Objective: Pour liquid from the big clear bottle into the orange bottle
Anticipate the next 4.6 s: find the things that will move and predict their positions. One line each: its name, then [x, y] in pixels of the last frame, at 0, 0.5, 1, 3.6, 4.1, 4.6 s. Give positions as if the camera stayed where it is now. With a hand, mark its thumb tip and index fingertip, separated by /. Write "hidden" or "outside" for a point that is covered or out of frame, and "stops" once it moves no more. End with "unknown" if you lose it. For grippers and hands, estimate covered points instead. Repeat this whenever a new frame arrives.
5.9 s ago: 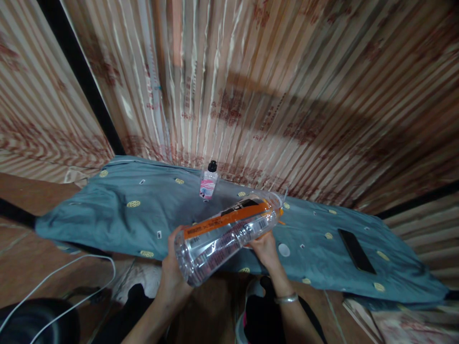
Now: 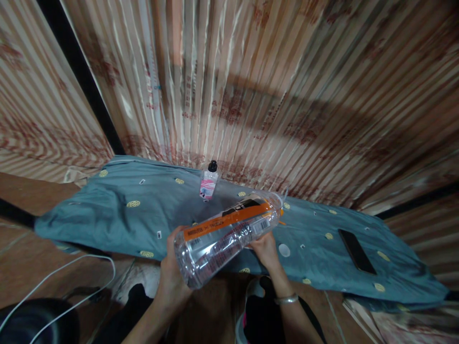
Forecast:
big clear bottle with orange label: [226, 238] [226, 238] [227, 237] [237, 231] [235, 232] [233, 237]
left hand: [205, 251]/[184, 233] [209, 255]/[187, 232] [211, 255]/[186, 229] [219, 255]/[193, 224] [212, 258]/[191, 235] [206, 247]/[192, 232]
right hand: [240, 231]/[249, 226] [241, 232]/[250, 226] [242, 233]/[251, 225] [246, 231]/[258, 219] stops

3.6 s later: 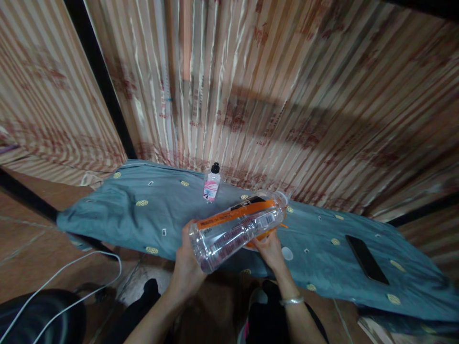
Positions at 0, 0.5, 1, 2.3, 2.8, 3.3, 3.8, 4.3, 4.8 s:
big clear bottle with orange label: [237, 229] [236, 230] [234, 234] hidden [232, 234] [226, 235] stops
left hand: [219, 251]/[197, 221] [213, 254]/[194, 232] [208, 242]/[195, 229] unknown

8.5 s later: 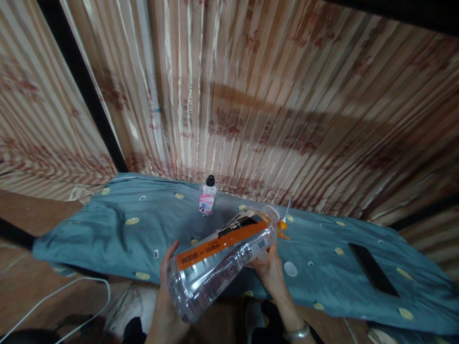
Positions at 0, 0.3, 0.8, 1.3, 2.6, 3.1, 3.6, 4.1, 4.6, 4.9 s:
left hand: [194, 257]/[174, 243] [190, 255]/[176, 244] [219, 307]/[172, 245] [221, 297]/[172, 247] [211, 292]/[172, 244] [210, 292]/[171, 245] [210, 291]/[182, 252] stops

